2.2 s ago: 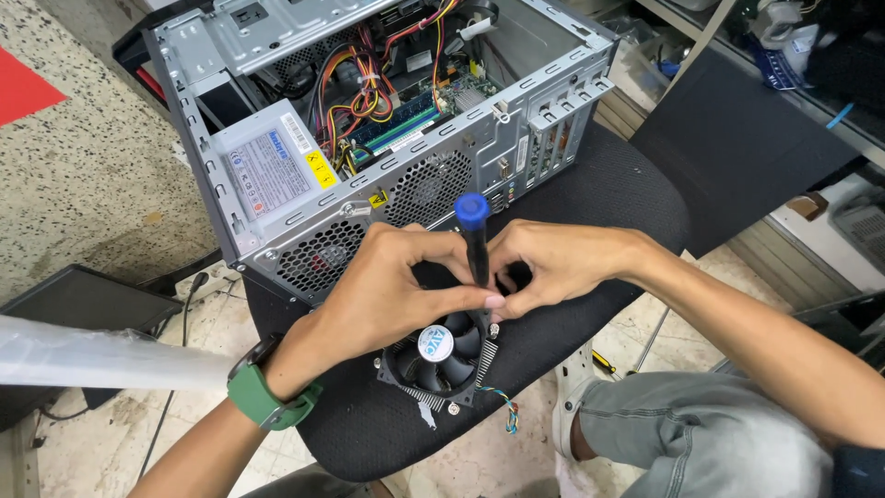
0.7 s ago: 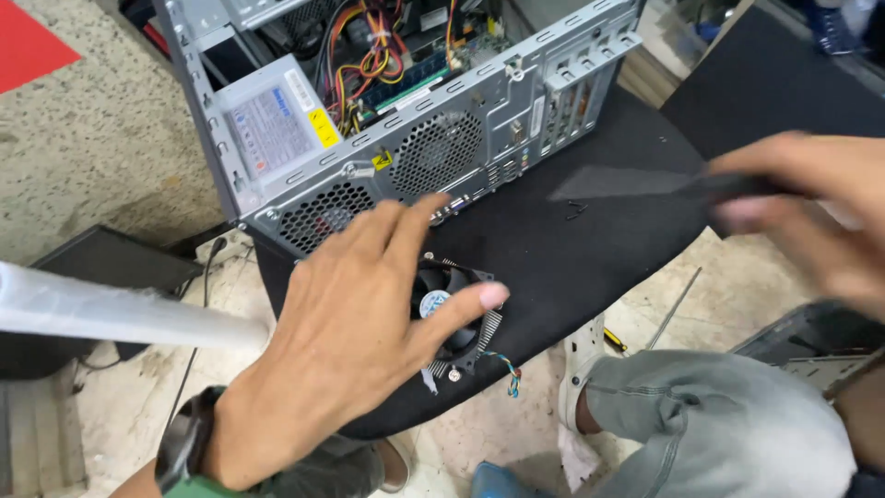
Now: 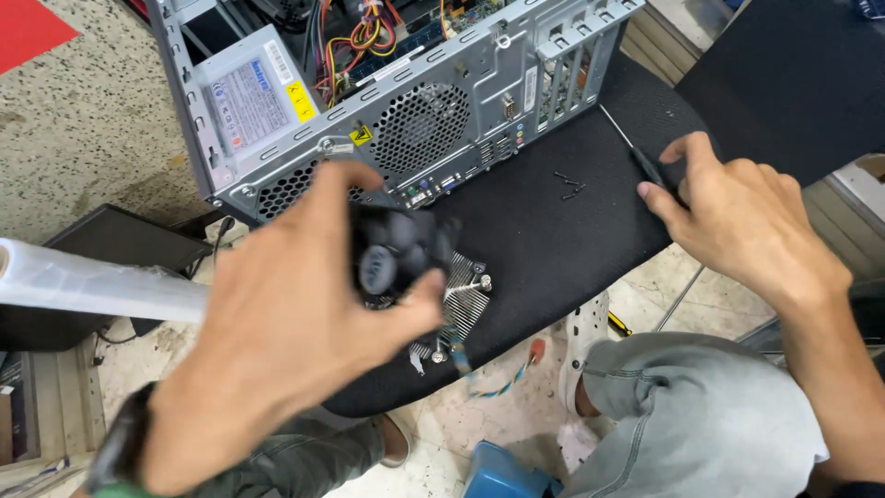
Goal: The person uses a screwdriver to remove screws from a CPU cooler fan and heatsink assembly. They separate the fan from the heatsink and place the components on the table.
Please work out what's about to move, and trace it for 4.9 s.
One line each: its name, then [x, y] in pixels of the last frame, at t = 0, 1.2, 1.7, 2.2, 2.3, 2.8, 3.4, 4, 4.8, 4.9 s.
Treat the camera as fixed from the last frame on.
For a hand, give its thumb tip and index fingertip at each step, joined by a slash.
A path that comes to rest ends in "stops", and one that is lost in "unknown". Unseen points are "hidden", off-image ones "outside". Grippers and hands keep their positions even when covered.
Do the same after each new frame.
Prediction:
black cooler fan: [391, 260] [247, 332] [246, 328] [340, 319] [363, 315] [387, 335] [362, 353] [374, 324] hidden hidden
finned aluminium heatsink: [449, 302] [449, 302] [462, 297] [520, 254] [526, 254] [488, 287] [438, 338] [438, 301] [396, 308] [392, 307]
left hand: [432, 283]/[374, 190] [177, 319]/[316, 254] [179, 312]/[311, 258] [285, 292]/[373, 272] [321, 298]/[383, 267] [342, 297]/[372, 268] [384, 416]/[371, 282] [405, 381]/[368, 239] [390, 387]/[374, 233] [394, 383]/[371, 236]
right hand: [647, 190]/[671, 162] [476, 359]/[366, 266] [485, 352]/[389, 257] [521, 320]/[455, 186] [532, 319]/[462, 185] [491, 349]/[419, 228] [444, 400]/[355, 302] [430, 368]/[375, 257] [739, 307]/[739, 300] [726, 327]/[725, 321]

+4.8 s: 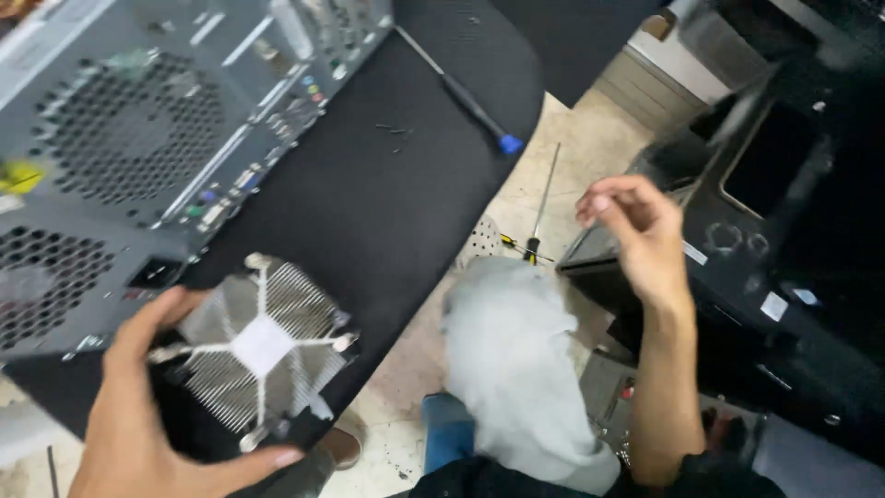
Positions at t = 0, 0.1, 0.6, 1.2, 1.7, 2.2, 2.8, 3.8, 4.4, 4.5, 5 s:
finned aluminium heatsink: [260, 349] [259, 349] [266, 350] [274, 342] [251, 367] [242, 378] [245, 370] [263, 352] [255, 360] [253, 363] [232, 377]
crumpled white tissue: hidden hidden hidden hidden [582, 156] [300, 398] [280, 395] [268, 400] [221, 382] [229, 376] [205, 391]
left hand: [286, 449]/[174, 283] [288, 445]/[168, 291] [288, 453]/[176, 292] [297, 435]/[178, 295] [281, 463]/[171, 292] [280, 467]/[175, 306] [284, 455]/[174, 301] [292, 435]/[171, 296] [298, 444]/[172, 295] [297, 446]/[170, 296] [290, 463]/[155, 299]
right hand: [596, 203]/[594, 195] [590, 219]/[588, 214] [565, 220]/[559, 219] [501, 276]/[504, 272] [589, 170]/[598, 173] [315, 375]/[301, 384] [274, 384]/[238, 357] [296, 412]/[233, 371] [252, 406]/[207, 381] [257, 397]/[220, 377] [236, 410]/[186, 392]

